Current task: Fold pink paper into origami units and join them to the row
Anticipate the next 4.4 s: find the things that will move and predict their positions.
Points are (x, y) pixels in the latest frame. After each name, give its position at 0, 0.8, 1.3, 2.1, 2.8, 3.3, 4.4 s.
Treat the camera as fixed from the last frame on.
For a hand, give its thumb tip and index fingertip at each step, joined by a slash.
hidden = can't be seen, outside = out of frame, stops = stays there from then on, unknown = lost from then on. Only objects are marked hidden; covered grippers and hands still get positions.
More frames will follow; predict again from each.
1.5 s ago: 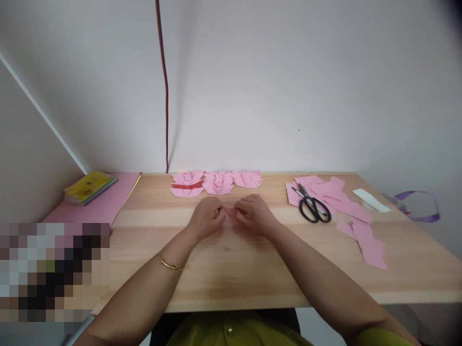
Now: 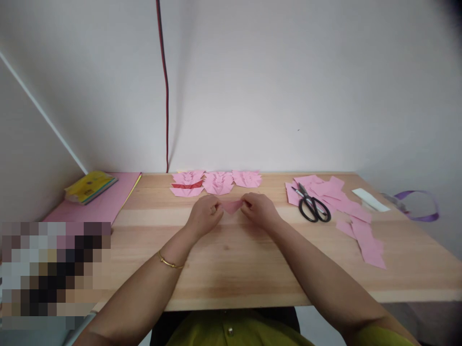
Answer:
left hand: (218, 207)/(219, 212) (218, 208)/(217, 213) (214, 201)/(219, 204) (221, 197)/(224, 205) (223, 196)/(222, 205) (214, 189)/(225, 201) (226, 209)/(230, 202)
right hand: (247, 205)/(247, 209) (245, 207)/(246, 211) (245, 207)/(245, 210) (245, 204)/(247, 209) (245, 203)/(246, 209) (244, 204)/(243, 209) (243, 203)/(236, 202)

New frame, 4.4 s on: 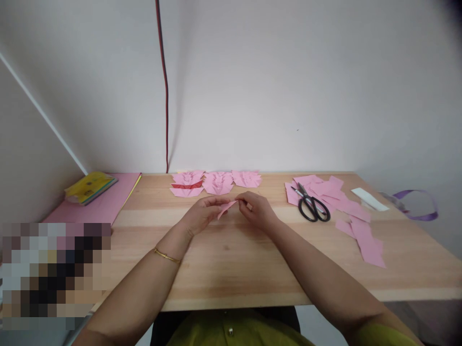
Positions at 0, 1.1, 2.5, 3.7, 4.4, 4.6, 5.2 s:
small folded pink paper: (227, 208) (227, 199) (227, 201) (228, 213) (220, 205) (216, 204) (226, 199)
left hand: (225, 209)/(229, 202) (219, 197)/(225, 200) (222, 199)/(228, 202) (229, 207)/(231, 206) (217, 198)/(214, 202) (214, 196)/(211, 202) (219, 197)/(226, 195)
right hand: (242, 203)/(236, 202) (243, 202)/(239, 205) (237, 201)/(233, 205) (231, 207)/(234, 211) (229, 218)/(232, 228) (236, 208)/(233, 203) (236, 211)/(230, 207)

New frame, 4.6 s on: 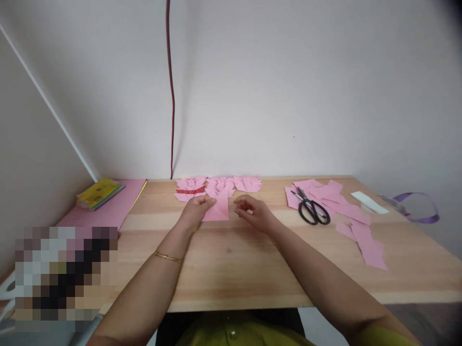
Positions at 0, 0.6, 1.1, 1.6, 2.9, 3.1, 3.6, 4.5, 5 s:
small folded pink paper: (219, 208) (228, 202) (227, 203) (230, 205) (229, 211) (229, 208) (229, 206) (231, 207) (232, 215)
left hand: (216, 200)/(213, 206) (221, 200)/(228, 198) (229, 206)/(236, 205) (231, 209)/(232, 218) (234, 212)/(235, 218) (236, 215)/(233, 220) (237, 217)/(236, 220) (230, 206)/(230, 216) (221, 203)/(222, 202)
right hand: (237, 211)/(235, 206) (238, 213)/(231, 210) (233, 210)/(235, 214) (235, 208)/(239, 215) (238, 211)/(239, 215) (239, 207)/(241, 215) (237, 207)/(240, 214) (239, 205)/(241, 210) (239, 214)/(243, 219)

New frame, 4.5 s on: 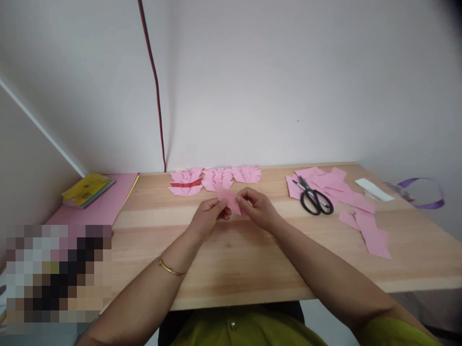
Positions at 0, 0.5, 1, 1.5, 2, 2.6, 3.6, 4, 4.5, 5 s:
small folded pink paper: (230, 201) (230, 209) (237, 214) (237, 215) (236, 214) (237, 216) (235, 217) (235, 218) stops
left hand: (228, 200)/(229, 210) (218, 198)/(219, 197) (232, 222)/(233, 227) (232, 225)/(230, 228) (234, 225)/(232, 227) (232, 226)/(233, 226) (227, 220)/(229, 225) (230, 223)/(226, 229) stops
right hand: (238, 199)/(241, 205) (239, 207)/(242, 212) (241, 207)/(240, 207) (244, 218)/(244, 221) (241, 219)/(244, 218) (243, 219)/(245, 218) (241, 220)/(245, 222) stops

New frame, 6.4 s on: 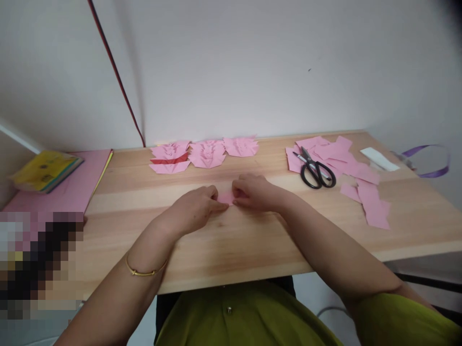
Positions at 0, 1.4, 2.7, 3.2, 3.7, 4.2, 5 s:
small folded pink paper: (225, 198) (226, 201) (221, 202) (218, 187) (217, 181) (205, 174) (203, 181)
left hand: (221, 207)/(216, 213) (213, 214)/(224, 209) (217, 208)/(217, 188) (225, 197)/(220, 182) (225, 192)/(220, 181) (215, 183)/(209, 187) (213, 189)/(209, 185)
right hand: (236, 201)/(238, 197) (248, 203)/(237, 200) (233, 207)/(230, 202) (229, 194)/(230, 195) (226, 193)/(222, 185) (220, 180)/(213, 164) (216, 185)/(214, 177)

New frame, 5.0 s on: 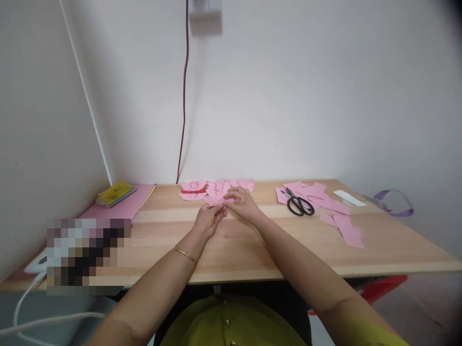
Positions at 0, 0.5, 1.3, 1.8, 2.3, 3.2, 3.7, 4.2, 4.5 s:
right hand: (225, 203)/(224, 199) (228, 201)/(225, 201) (222, 211)/(221, 207) (223, 210)/(222, 207) (224, 210)/(222, 208) (225, 209)/(226, 202) stops

